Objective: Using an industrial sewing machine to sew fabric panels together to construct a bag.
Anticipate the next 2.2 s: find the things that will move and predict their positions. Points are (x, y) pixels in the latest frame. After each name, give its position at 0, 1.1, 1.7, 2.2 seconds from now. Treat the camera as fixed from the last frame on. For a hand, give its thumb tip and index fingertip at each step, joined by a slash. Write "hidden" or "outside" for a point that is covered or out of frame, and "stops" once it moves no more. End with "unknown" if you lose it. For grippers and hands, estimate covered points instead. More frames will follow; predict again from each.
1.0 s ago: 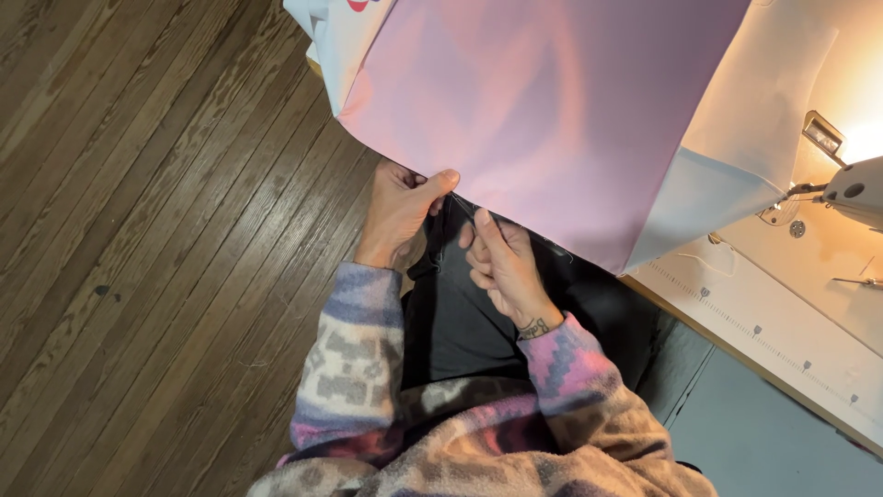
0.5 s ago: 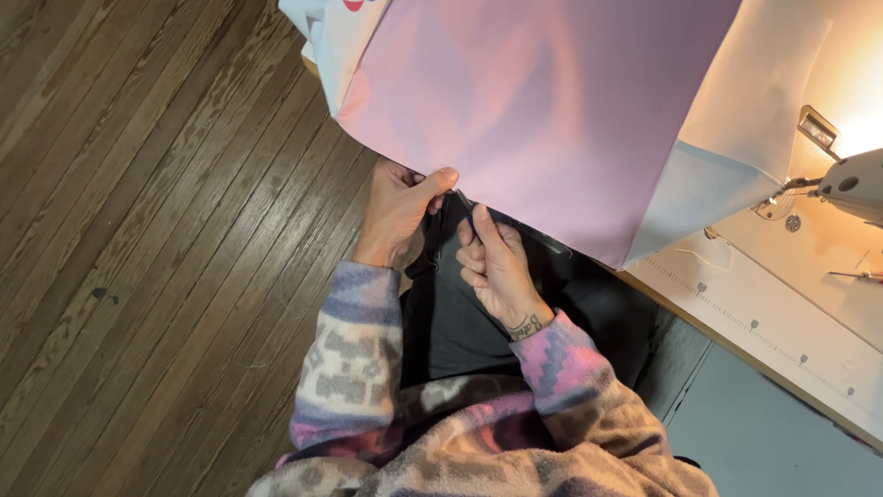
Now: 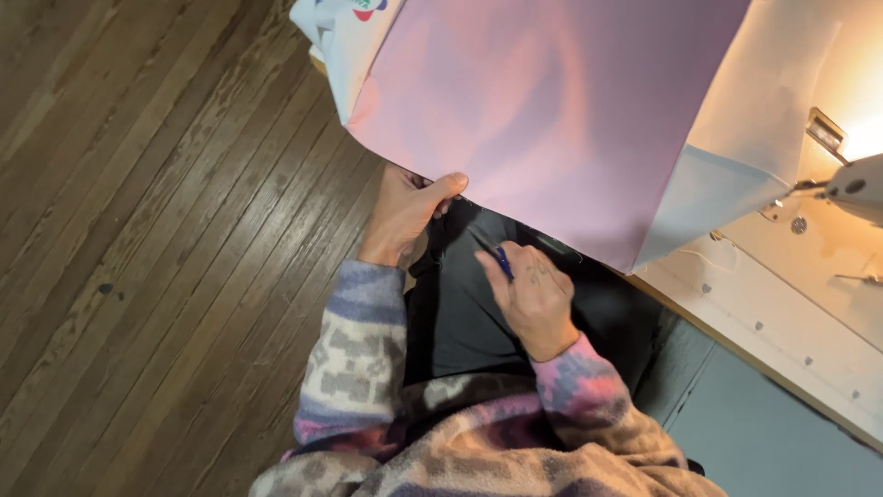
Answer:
blue seam ripper: (501, 258) (489, 215) (496, 232) (489, 217)
left hand: (463, 178)/(453, 184) (463, 182)/(441, 156) (465, 183)/(442, 157) (467, 184)/(447, 161)
right hand: (481, 254)/(504, 247) (489, 225)/(527, 228) (491, 237)/(534, 239) (490, 229)/(531, 228)

